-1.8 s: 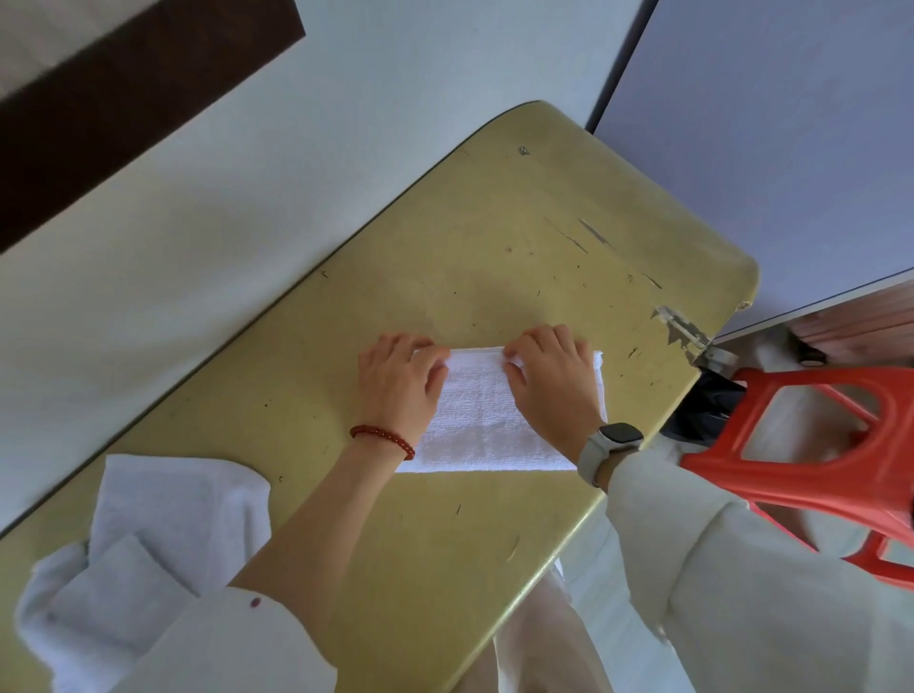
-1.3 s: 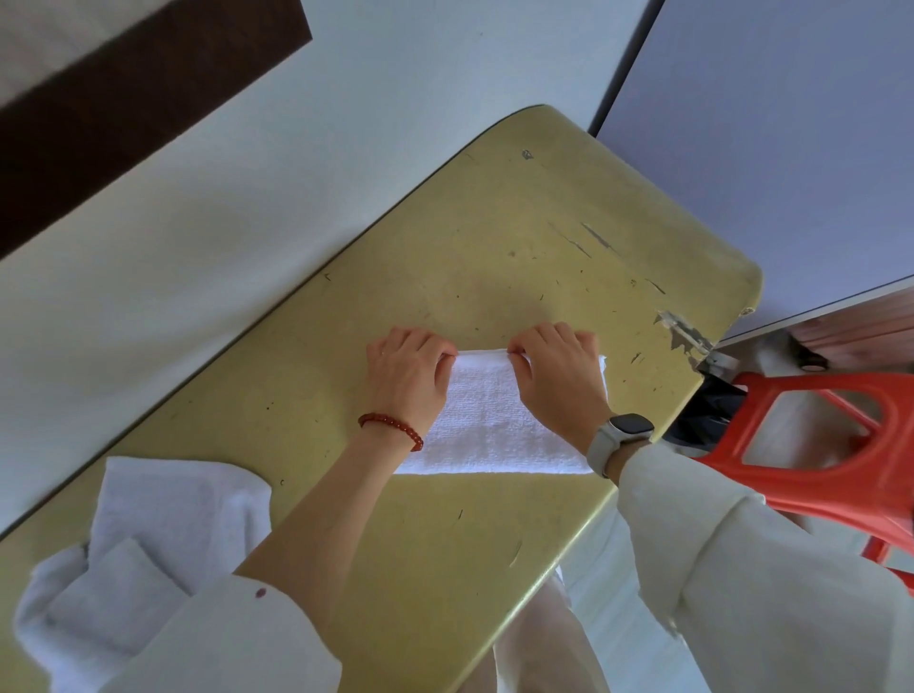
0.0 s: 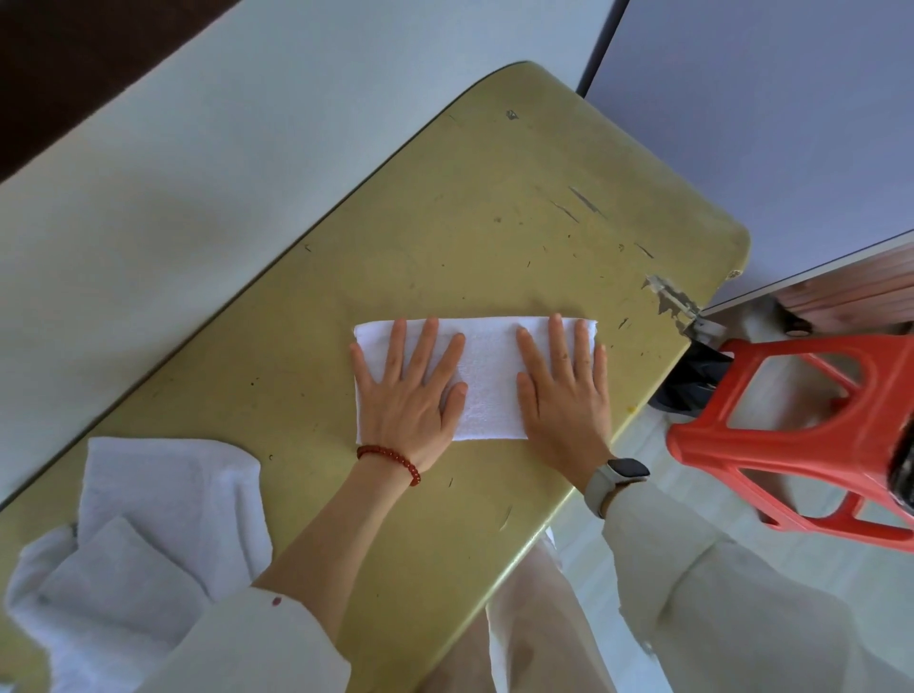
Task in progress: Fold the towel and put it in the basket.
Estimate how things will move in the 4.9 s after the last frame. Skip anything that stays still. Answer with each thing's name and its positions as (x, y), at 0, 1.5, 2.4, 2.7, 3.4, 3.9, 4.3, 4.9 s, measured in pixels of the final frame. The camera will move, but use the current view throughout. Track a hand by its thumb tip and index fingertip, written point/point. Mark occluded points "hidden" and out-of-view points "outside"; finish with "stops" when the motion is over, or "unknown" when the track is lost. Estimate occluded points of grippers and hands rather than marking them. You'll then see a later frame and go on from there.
white towel: (481, 379) (436, 378) (416, 374) (410, 379) (419, 375) (418, 378) (415, 375) (392, 401)
left hand: (454, 381)/(450, 338) (374, 412)/(368, 377) (367, 422)/(355, 367) (362, 416)/(358, 391) (380, 408)/(373, 366) (377, 399)/(373, 363) (381, 410)/(374, 368) (304, 381)/(360, 357)
right hand: (525, 368)/(528, 331) (464, 334)/(459, 330) (386, 369)/(373, 394) (420, 389)/(404, 360) (414, 398)/(416, 358) (455, 370)/(465, 381) (424, 356)/(418, 357) (428, 394)/(414, 374)

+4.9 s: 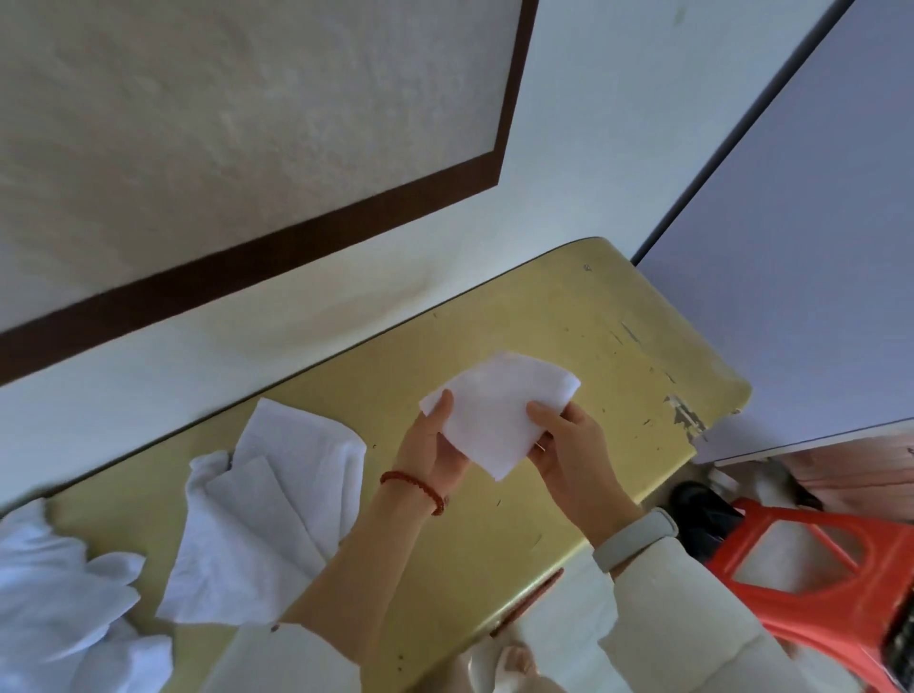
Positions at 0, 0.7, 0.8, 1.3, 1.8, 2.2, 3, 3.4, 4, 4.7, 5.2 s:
white towel: (498, 410) outside hidden hidden hidden hidden hidden hidden hidden hidden hidden
left hand: (453, 382)/(477, 383) outside unknown
right hand: (526, 408)/(518, 395) outside unknown

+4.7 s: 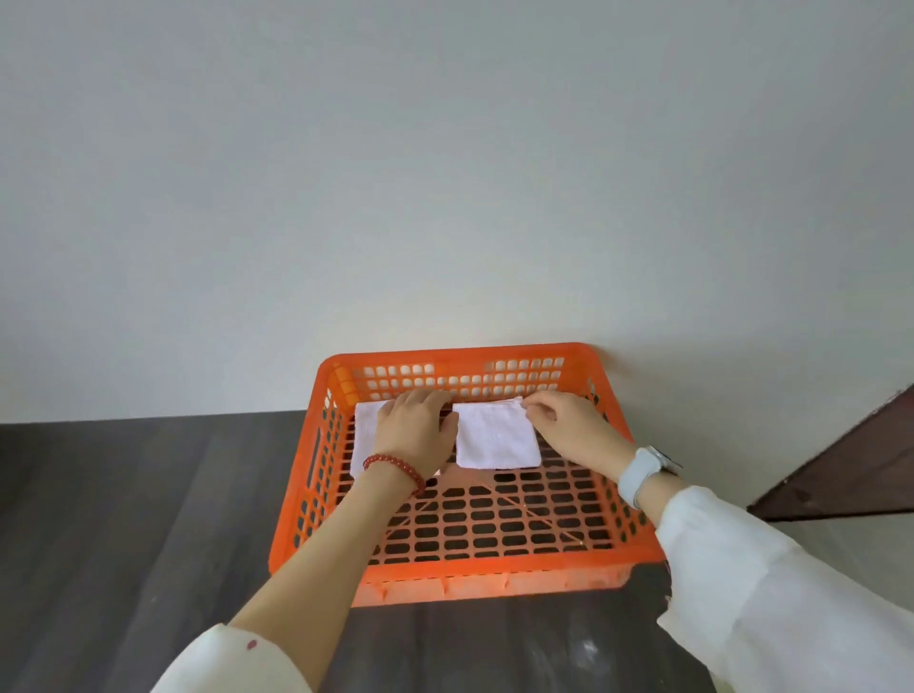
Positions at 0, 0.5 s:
left hand: (450, 404)/(452, 392) outside
right hand: (529, 402)/(518, 405) outside

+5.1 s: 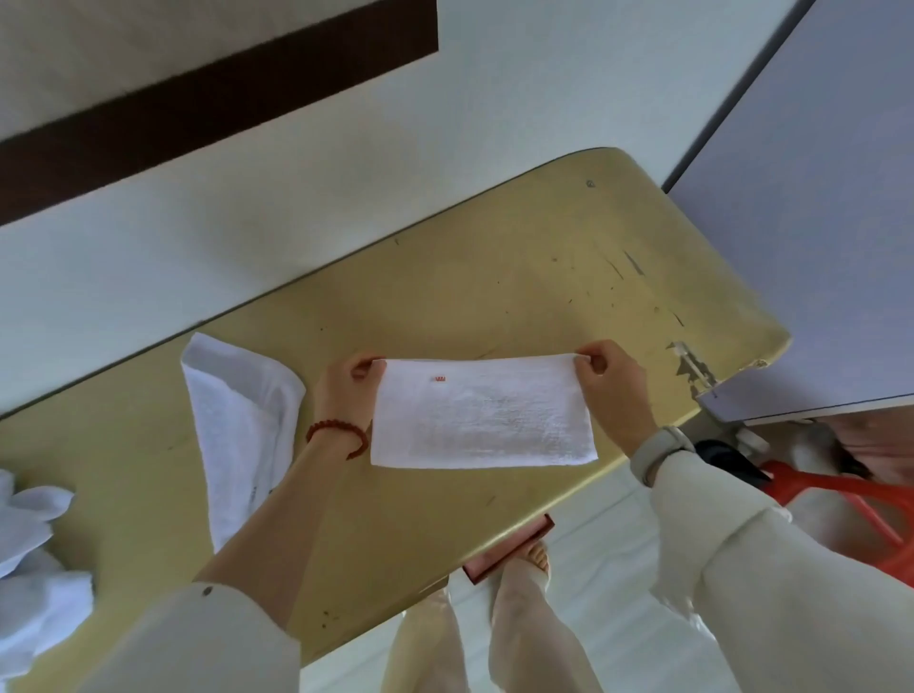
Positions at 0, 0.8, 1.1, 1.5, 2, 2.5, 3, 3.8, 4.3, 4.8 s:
white towel: (481, 413) (470, 413) (474, 413) (474, 413) (481, 411) (493, 414) (471, 402) (475, 411) (464, 375) (462, 378)
left hand: (377, 360)/(382, 356) (411, 359)/(416, 351) (417, 364)/(417, 366) (416, 343)/(423, 353) (450, 402)/(445, 373) (445, 407)/(443, 371) (426, 432)/(451, 415) (479, 495)/(476, 500) (407, 345)/(410, 364) (401, 340)/(401, 348)
right hand: (582, 357)/(574, 354) (523, 360)/(515, 358) (493, 365)/(492, 368) (500, 354)/(496, 365) (501, 394)/(506, 369) (568, 381)/(560, 363) (566, 469)/(556, 465) (566, 465)/(546, 451) (494, 311)/(487, 309) (482, 307)/(481, 306)

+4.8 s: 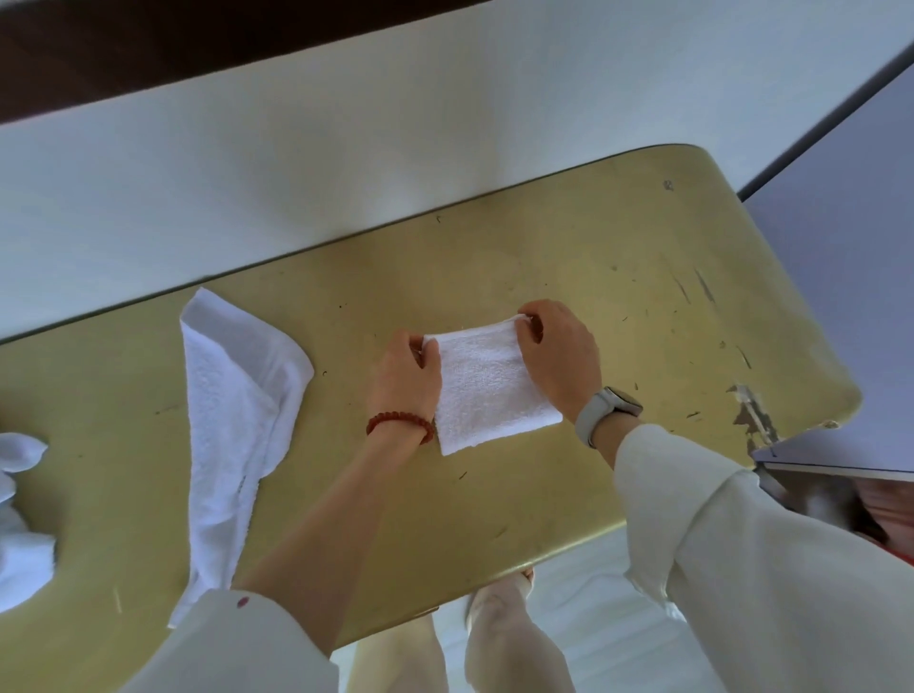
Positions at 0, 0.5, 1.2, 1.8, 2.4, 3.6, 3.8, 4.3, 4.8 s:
white towel: (488, 384) (488, 379) (490, 379) (485, 378) (413, 404) hidden hidden hidden hidden
left hand: (429, 334)/(426, 342) (457, 383)/(466, 357) (479, 412)/(445, 356) (476, 409)/(442, 358) (364, 423)/(347, 369) unknown
right hand: (527, 311)/(523, 309) (526, 368)/(511, 333) (548, 353)/(553, 349) (525, 356)/(528, 366) (415, 385)/(412, 377) unknown

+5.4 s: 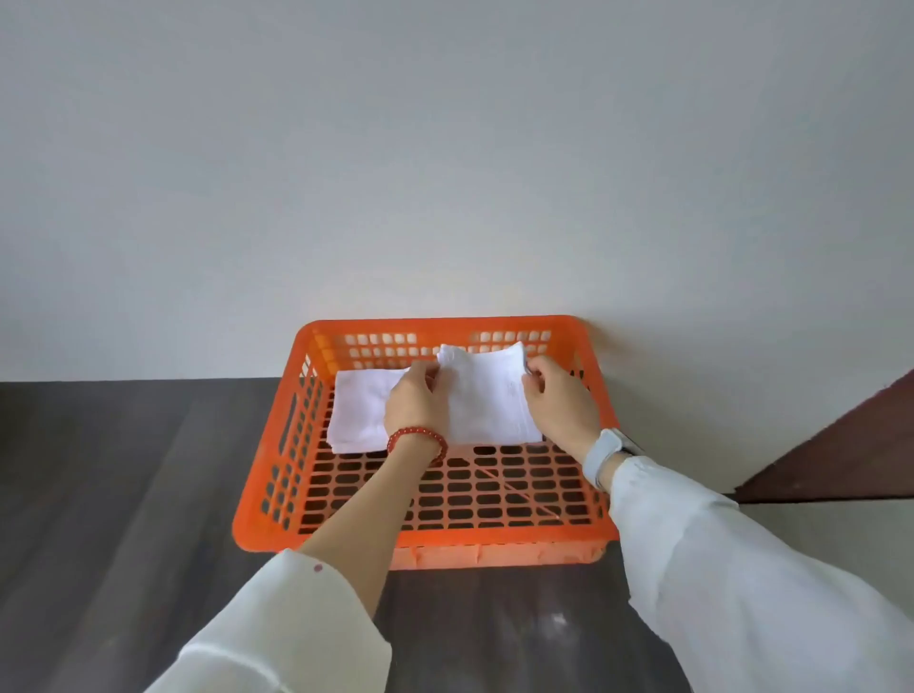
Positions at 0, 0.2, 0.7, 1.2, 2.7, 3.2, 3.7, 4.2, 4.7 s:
left hand: (440, 362)/(440, 370) (439, 364)/(438, 374) (443, 386)/(436, 379) (465, 400)/(451, 370) unknown
right hand: (528, 369)/(525, 375) (518, 365)/(516, 367) (514, 384)/(521, 375) (488, 409)/(494, 376) unknown

